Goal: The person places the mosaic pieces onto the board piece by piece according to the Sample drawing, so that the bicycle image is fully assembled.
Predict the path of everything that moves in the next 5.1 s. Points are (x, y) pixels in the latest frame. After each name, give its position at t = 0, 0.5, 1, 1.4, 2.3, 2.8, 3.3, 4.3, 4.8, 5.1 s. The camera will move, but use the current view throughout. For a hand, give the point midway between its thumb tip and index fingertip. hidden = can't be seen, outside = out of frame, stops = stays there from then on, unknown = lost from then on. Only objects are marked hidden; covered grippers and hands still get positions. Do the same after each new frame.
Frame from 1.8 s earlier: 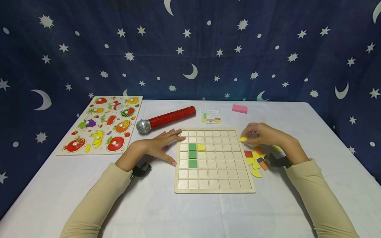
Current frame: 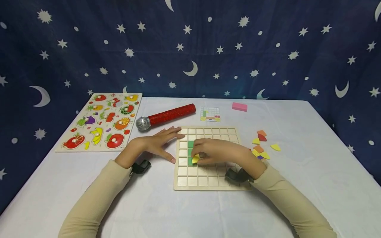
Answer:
yellow quarter-circle mosaic piece: (195, 159) (187, 170) (183, 171) stops
yellow quarter-circle mosaic piece: (255, 153) (255, 153) (255, 153) (255, 153) hidden hidden hidden (255, 150) (254, 146) (252, 145)
right hand: (196, 163) (188, 174) (185, 175) (184, 176) (204, 167) (229, 157) (246, 153) (256, 152) (255, 149) (252, 148)

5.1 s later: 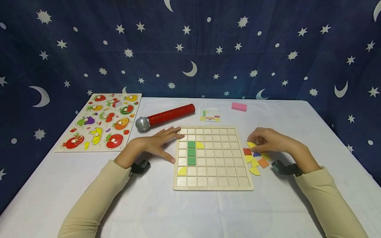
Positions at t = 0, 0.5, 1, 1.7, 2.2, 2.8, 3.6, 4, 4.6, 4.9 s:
yellow quarter-circle mosaic piece: (251, 145) (251, 144) (250, 145) (229, 155) (214, 163) (198, 171) (192, 170) stops
right hand: (251, 148) (251, 148) (249, 148) (230, 159) (214, 166) (198, 175) (195, 174) (193, 175) (191, 175) (194, 172)

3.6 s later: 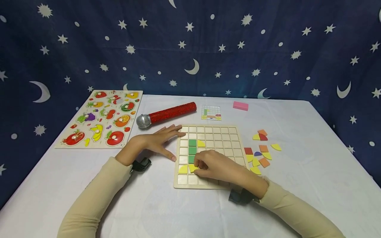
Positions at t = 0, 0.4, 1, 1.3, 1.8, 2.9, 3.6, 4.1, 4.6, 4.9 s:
yellow quarter-circle mosaic piece: (256, 137) (256, 137) (256, 137) (256, 137) (256, 137) hidden (253, 137) (246, 138) stops
right hand: (196, 172) (195, 174) (192, 174) (195, 171) (214, 153) (251, 138) (254, 139) (247, 140) stops

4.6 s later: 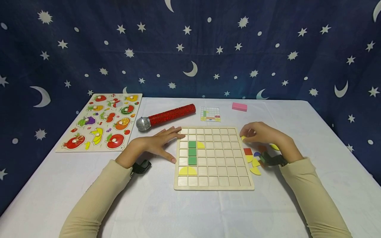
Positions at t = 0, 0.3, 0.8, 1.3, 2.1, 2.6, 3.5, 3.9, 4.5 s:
yellow quarter-circle mosaic piece: (243, 138) (245, 138) (245, 137) (246, 136) (239, 138) (225, 148) (198, 169) (191, 179) (184, 180)
right hand: (244, 140) (245, 141) (245, 140) (246, 138) (240, 141) (227, 149) (198, 173) (191, 183) (184, 184)

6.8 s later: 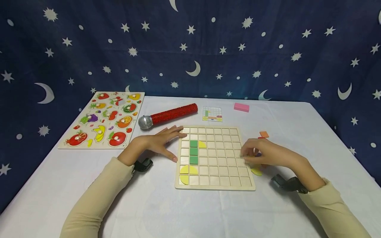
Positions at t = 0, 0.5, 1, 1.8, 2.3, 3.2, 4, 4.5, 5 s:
yellow quarter-circle mosaic piece: (251, 156) (251, 155) (253, 156) (252, 155) (252, 155) (234, 161) (207, 178) (198, 180) (193, 179)
right hand: (246, 161) (251, 158) (254, 159) (253, 158) (253, 159) (234, 166) (207, 184) (199, 187) (196, 185)

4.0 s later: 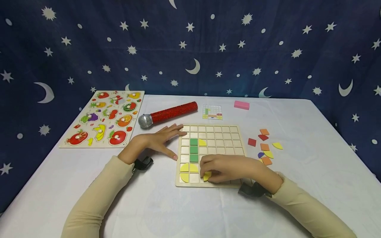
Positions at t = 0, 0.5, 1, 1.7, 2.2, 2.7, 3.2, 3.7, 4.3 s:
yellow quarter-circle mosaic piece: (207, 176) (199, 178) (193, 178) stops
right hand: (207, 182) (199, 185) (196, 183) (198, 181) (212, 173) (232, 155) (250, 139) (259, 133) (259, 134)

